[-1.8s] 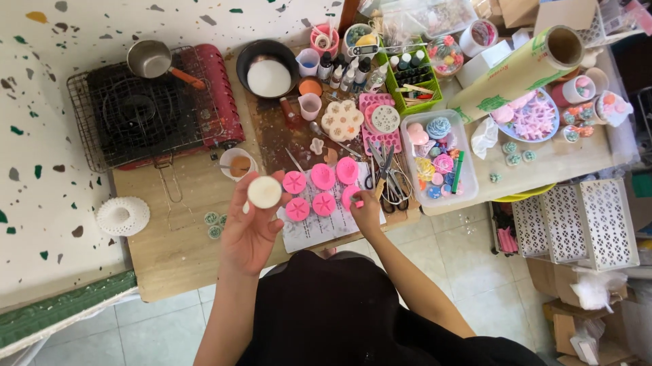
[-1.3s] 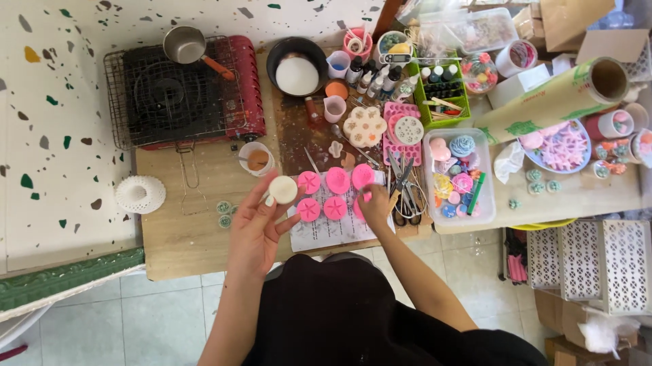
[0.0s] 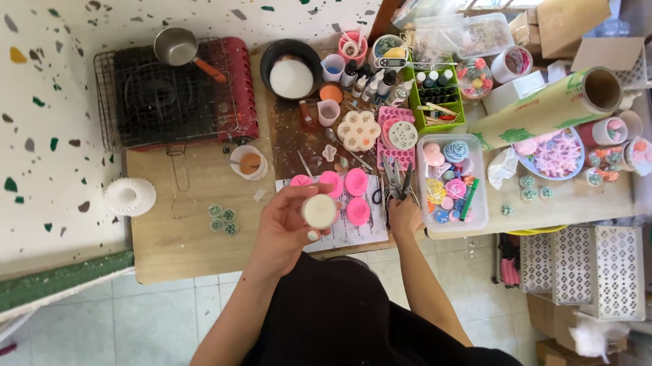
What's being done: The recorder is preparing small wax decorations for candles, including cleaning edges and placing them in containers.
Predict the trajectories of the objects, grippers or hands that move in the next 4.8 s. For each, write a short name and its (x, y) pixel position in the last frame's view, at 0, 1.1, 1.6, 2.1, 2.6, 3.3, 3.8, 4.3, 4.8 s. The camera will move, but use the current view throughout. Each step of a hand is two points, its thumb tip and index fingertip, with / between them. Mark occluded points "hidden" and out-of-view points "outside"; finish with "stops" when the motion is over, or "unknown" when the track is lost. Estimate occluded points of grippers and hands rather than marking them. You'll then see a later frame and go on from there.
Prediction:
round white wax disc: (319, 211) (202, 242) (246, 235) (255, 213) stops
thin metal stirring spatula: (238, 163) (238, 163) (238, 163) (238, 163) (238, 163) (248, 167) (254, 170) hidden hidden
left hand: (320, 231)/(313, 190) (216, 239)/(192, 236) (257, 238)/(241, 228) (271, 223)/(256, 205) (250, 247)/(248, 247) (221, 276)/(215, 269) (267, 196)/(247, 168) (272, 187)/(258, 167) (270, 187)/(257, 166)
right hand: (395, 199)/(402, 206) (398, 210)/(414, 198) (376, 290)/(366, 285) (394, 347)/(390, 336) (383, 226)/(385, 225) (251, 190)/(240, 164) (262, 174)/(260, 169) (255, 177)/(258, 172) (254, 174)/(254, 170)

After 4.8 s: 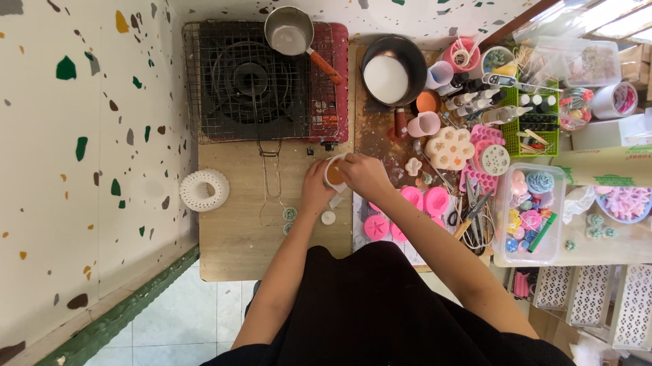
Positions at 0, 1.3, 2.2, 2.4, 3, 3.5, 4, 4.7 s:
translucent pouring cup: (336, 173) (338, 174) (340, 169) (350, 164) stops
left hand: (342, 184)/(331, 159) (340, 186)/(332, 160) (339, 184)/(319, 155) (335, 185)/(312, 161) (334, 216)/(319, 197) (351, 213)/(340, 201) (328, 230)/(317, 221) (319, 239)/(309, 231)
right hand: (340, 173)/(339, 167) (342, 173)/(338, 170) (363, 188)/(364, 160) (386, 207)/(386, 173) (455, 221)/(490, 170) (484, 194)/(448, 179) (541, 127)/(541, 124) (559, 117)/(569, 120)

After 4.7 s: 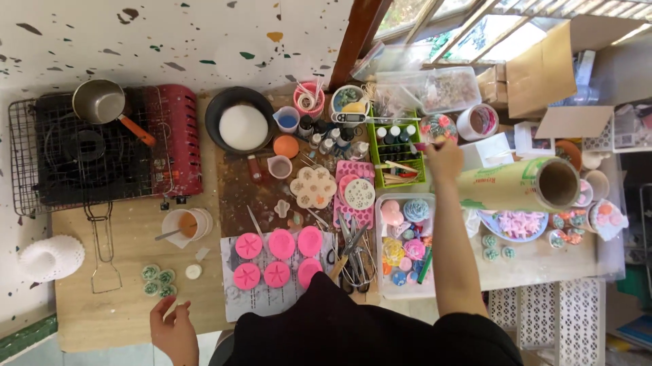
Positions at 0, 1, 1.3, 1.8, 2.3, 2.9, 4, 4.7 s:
thin metal stirring spatula: (170, 234) (170, 234) (170, 234) (170, 234) (170, 234) (197, 236) (211, 241) (209, 243)
small red dye bottle: (421, 146) (240, 268) (217, 270) (213, 272) (175, 269) (152, 255) (182, 233) (182, 234)
small black bottle cap: hidden (259, 259) (232, 266) (222, 269) (250, 225) hidden hidden hidden
left hand: (179, 307)/(170, 300) (235, 278)/(234, 264) (220, 271)/(224, 268) (216, 267)/(222, 273) (163, 269)/(180, 271) (148, 261)/(154, 256) (182, 234)/(185, 232) (180, 234)/(184, 234)
right hand: (428, 144)/(439, 145) (260, 250)/(261, 262) (236, 261)/(242, 270) (223, 275)/(223, 264) (248, 232)/(250, 216) (216, 229)/(213, 224) (251, 231)/(242, 229) (250, 232)/(241, 230)

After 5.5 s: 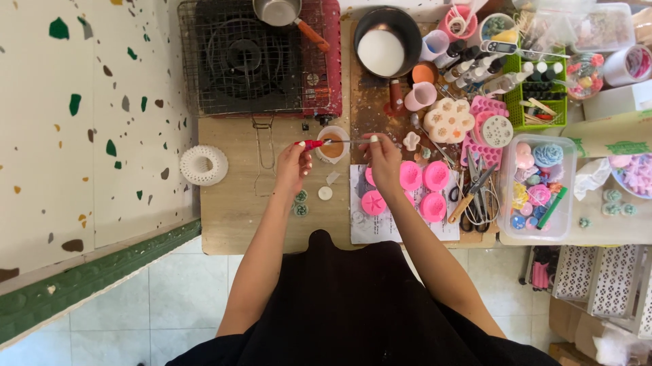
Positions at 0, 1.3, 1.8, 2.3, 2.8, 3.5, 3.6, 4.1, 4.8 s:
thin metal stirring spatula: (348, 141) (356, 146) (329, 145) (332, 147) (336, 143) (340, 131) stops
small red dye bottle: (310, 144) (306, 145) (295, 162) (297, 162) (298, 162) (322, 168) (326, 170) (343, 169) (455, 164)
small black bottle cap: hidden hidden hidden hidden hidden (351, 159) (348, 166) (355, 170) (466, 167)
left hand: (302, 144)/(306, 147) (297, 144)/(301, 148) (287, 161)/(301, 160) (289, 161)/(303, 159) (290, 161)/(303, 161) (309, 168)/(322, 172) (314, 169)/(327, 174) (333, 167)/(342, 173) (446, 166)/(451, 165)
right hand: (371, 139)/(362, 138) (385, 141)/(373, 141) (335, 147)/(328, 141) (335, 141)/(331, 139) (343, 146)/(337, 141) (356, 166)/(353, 151) (353, 173)/(348, 158) (360, 171)/(365, 171) (470, 174)/(468, 167)

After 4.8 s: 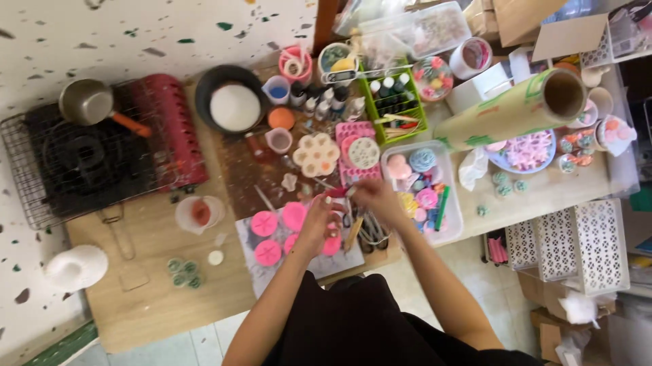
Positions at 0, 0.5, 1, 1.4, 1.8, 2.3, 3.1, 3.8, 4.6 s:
translucent pouring cup: (197, 213) (197, 213) (197, 213) (197, 213) (197, 213) (197, 213) (197, 213) (197, 213) (202, 226)
thin metal stirring spatula: (194, 210) (194, 210) (194, 210) (194, 210) (194, 210) (194, 210) (210, 200) (220, 193) (216, 215)
small red dye bottle: (337, 192) (406, 106) hidden hidden hidden hidden hidden hidden hidden
small black bottle cap: (350, 190) (405, 103) hidden hidden hidden hidden hidden hidden hidden
left hand: (324, 200)/(334, 195) (287, 223)/(298, 217) (395, 213)/(402, 200) (315, 256)/(316, 229) (227, 259)/(218, 235) (231, 183)/(245, 172) (254, 218)/(258, 202) (226, 229)/(202, 216) (241, 226)/(213, 209)
right hand: (356, 196)/(354, 189) (404, 107)/(406, 101) (325, 190)/(325, 133) (282, 193)/(287, 196) (248, 225)/(228, 188) (231, 259)/(220, 227) (268, 241)/(255, 211) (222, 192)/(220, 179) (217, 215)/(212, 210)

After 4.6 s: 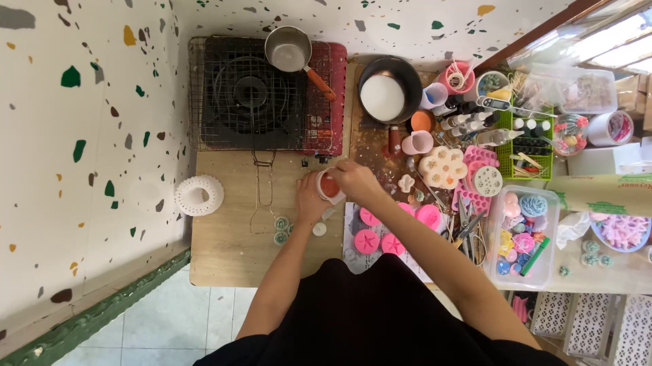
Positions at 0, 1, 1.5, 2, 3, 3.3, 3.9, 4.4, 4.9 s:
translucent pouring cup: (330, 185) (340, 183) (342, 182) (333, 172) (367, 255) (394, 265) (476, 258) (466, 239) (467, 238)
white ribbed cup holder: hidden (330, 179) (329, 177) (317, 170) (340, 223) (340, 210) (323, 168) stops
thin metal stirring spatula: (332, 179) (341, 177) (347, 172) (378, 180) (394, 158) stops
left hand: (339, 198)/(322, 171) (350, 189)/(327, 164) (349, 186)/(326, 161) (332, 186)/(312, 158) (330, 254)/(364, 210) (328, 231)/(354, 194) (327, 184)/(312, 154) (328, 201)/(315, 178) (319, 223)/(309, 204)
right hand: (334, 179)/(331, 173) (343, 184)/(345, 176) (350, 178)/(351, 171) (372, 202)/(369, 194) (381, 236)/(367, 216) (414, 243)/(406, 231) (484, 259)/(487, 252) (475, 238)/(475, 232) (474, 234)/(473, 228)

